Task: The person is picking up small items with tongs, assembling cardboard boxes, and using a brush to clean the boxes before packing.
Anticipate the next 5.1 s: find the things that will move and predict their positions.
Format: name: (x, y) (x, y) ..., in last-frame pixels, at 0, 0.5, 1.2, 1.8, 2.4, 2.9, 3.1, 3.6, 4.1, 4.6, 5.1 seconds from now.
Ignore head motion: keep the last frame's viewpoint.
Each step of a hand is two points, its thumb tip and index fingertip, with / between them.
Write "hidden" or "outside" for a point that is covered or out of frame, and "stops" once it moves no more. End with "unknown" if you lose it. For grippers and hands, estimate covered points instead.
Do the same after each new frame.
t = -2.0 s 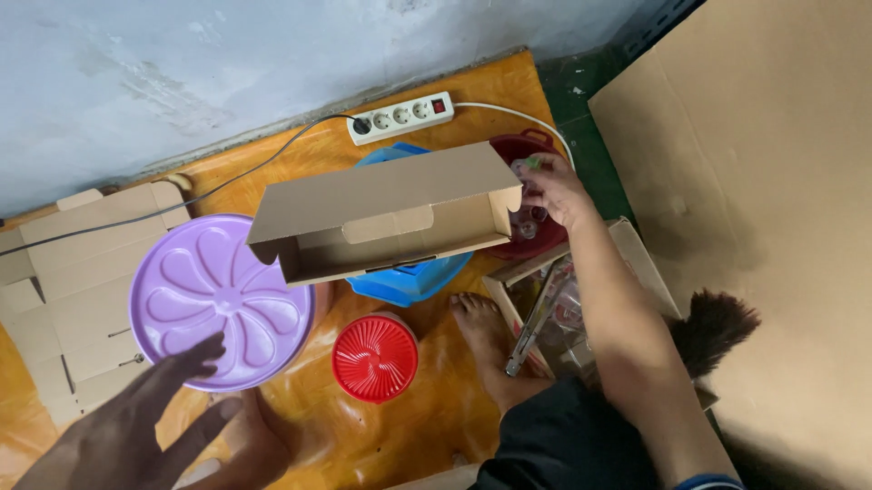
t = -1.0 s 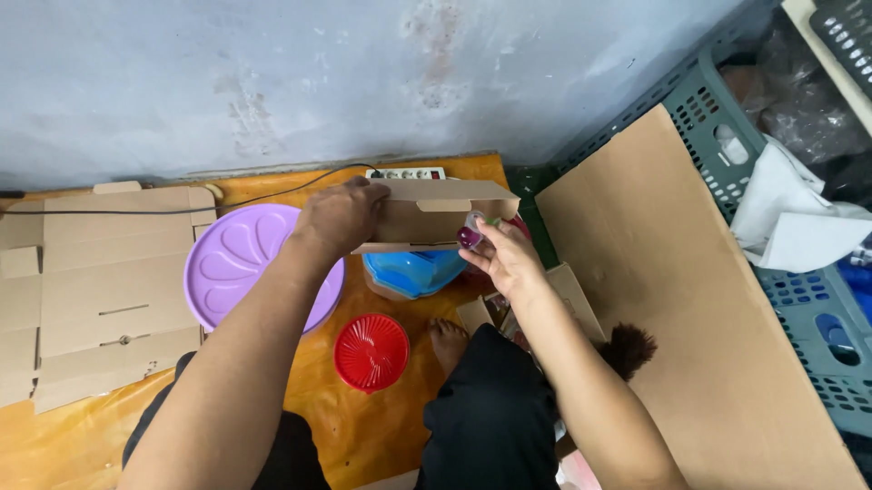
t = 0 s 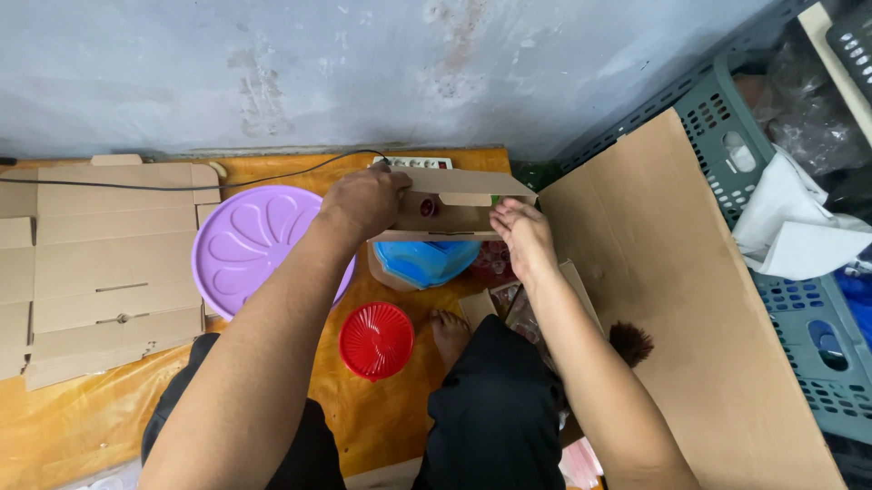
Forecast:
brown cardboard box with flap lid: (447, 204) (452, 201) (445, 204) (450, 208) (479, 201) stops
clear Vit water cup with red lid: hidden hidden hidden hidden hidden hidden hidden (522, 354) (569, 352) (602, 251) (432, 220)
left hand: (395, 192)/(403, 191) (398, 193)/(407, 189) (394, 196)/(404, 190) (395, 198)/(402, 186) (358, 183)/(339, 158) (229, 347)/(223, 353) (236, 353)/(230, 349) (229, 342)/(211, 348) (292, 222)/(278, 193) (510, 291)/(496, 206) (434, 275)/(368, 176)
right hand: (504, 213)/(502, 199) (420, 226)/(405, 212) (437, 213)/(444, 208) (541, 277)/(531, 270) (608, 362)/(593, 362) (583, 350)/(583, 345) (543, 347)/(541, 347) (507, 347)/(515, 328) (580, 349)/(585, 345) (649, 277)/(633, 242) (476, 247)/(499, 195)

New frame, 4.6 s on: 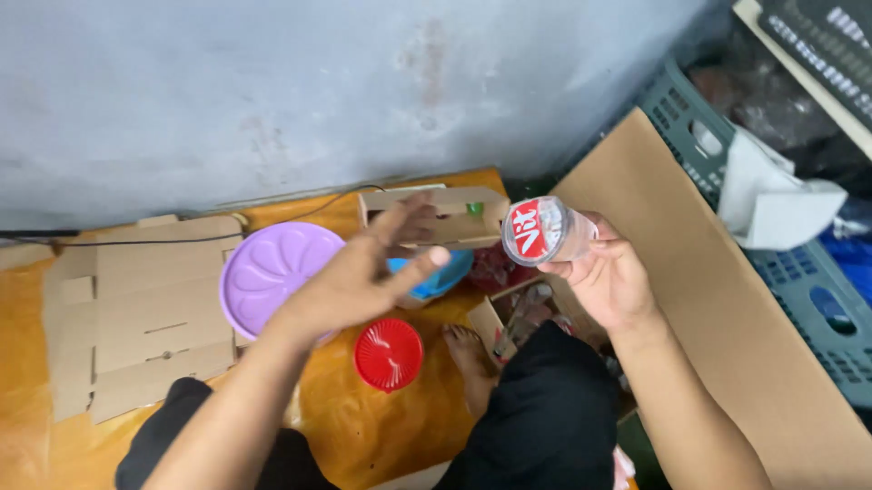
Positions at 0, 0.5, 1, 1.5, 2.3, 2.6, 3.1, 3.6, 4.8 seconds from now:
clear Vit water cup with red lid: (548, 231) (380, 215) (357, 231) (373, 231) (367, 234) (366, 235) (367, 239) (368, 239) (365, 232)
left hand: (438, 259)/(430, 197) (370, 248)/(324, 185) (357, 245)/(320, 200) (369, 237)/(354, 207) (348, 219)/(354, 194) (343, 219)/(350, 197) (345, 222)/(353, 200) (347, 219)/(349, 203) (341, 220)/(341, 209)
right hand: (591, 248)/(572, 220) (427, 237)/(439, 191) (407, 223)/(395, 193) (389, 206)/(376, 186) (375, 212)/(372, 195) (377, 212)/(370, 195) (382, 210)/(373, 202) (383, 206)/(374, 199) (359, 247)/(383, 188)

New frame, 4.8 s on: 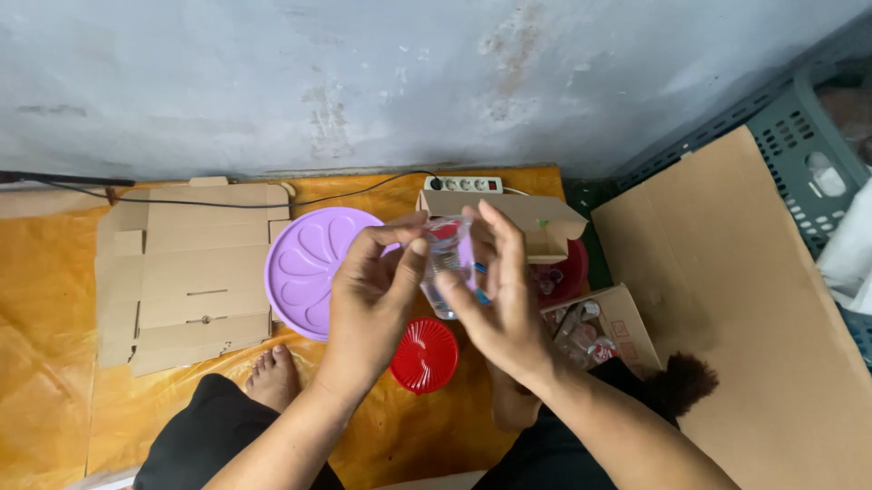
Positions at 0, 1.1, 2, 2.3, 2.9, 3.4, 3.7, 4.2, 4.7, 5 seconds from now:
brown cardboard box with flap lid: (525, 223) (525, 223) (495, 227) stops
clear Vit water cup with red lid: (448, 264) (548, 261) (531, 242) (526, 244) (516, 243) (520, 243) (522, 244) (529, 241) stops
left hand: (424, 248)/(424, 234) (432, 242)/(415, 197) (432, 220)/(434, 208) (432, 219)/(435, 208) (431, 218)/(434, 208) (432, 218)/(433, 208) (435, 223)/(433, 206) (417, 203)/(402, 177) (344, 412)/(309, 354) (346, 328)/(331, 296)
right hand: (440, 282)/(473, 214) (543, 257)/(549, 247) (531, 246)/(542, 225) (530, 251)/(539, 230) (515, 239)/(528, 242) (514, 245)/(533, 239) (533, 264)/(544, 243) (665, 280)/(661, 290) (592, 370)/(592, 380) (597, 364)/(587, 370)

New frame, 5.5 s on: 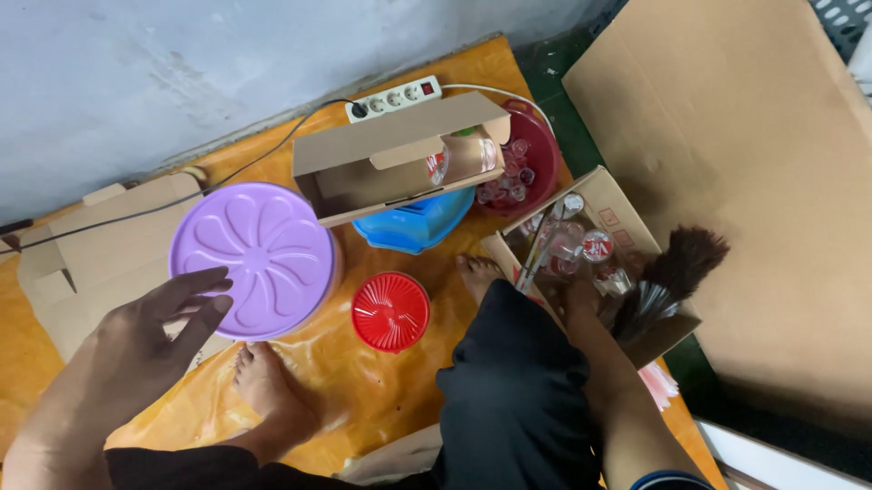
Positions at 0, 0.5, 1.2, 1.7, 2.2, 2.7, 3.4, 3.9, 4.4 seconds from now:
left hand: (221, 312)/(229, 280) (227, 316)/(233, 285) (241, 330)/(256, 293) (356, 288)/(360, 272) (363, 289)/(366, 274) (352, 291)/(358, 272) (239, 265)/(205, 309) (235, 275)/(234, 268) unknown
right hand: (570, 293)/(577, 284) (562, 293)/(566, 286) (577, 240)/(576, 241) (456, 183)/(453, 182) (461, 183)/(464, 175) (460, 187)/(462, 177) (511, 177)/(519, 191) (682, 227)/(674, 206) (745, 375)/(743, 376)

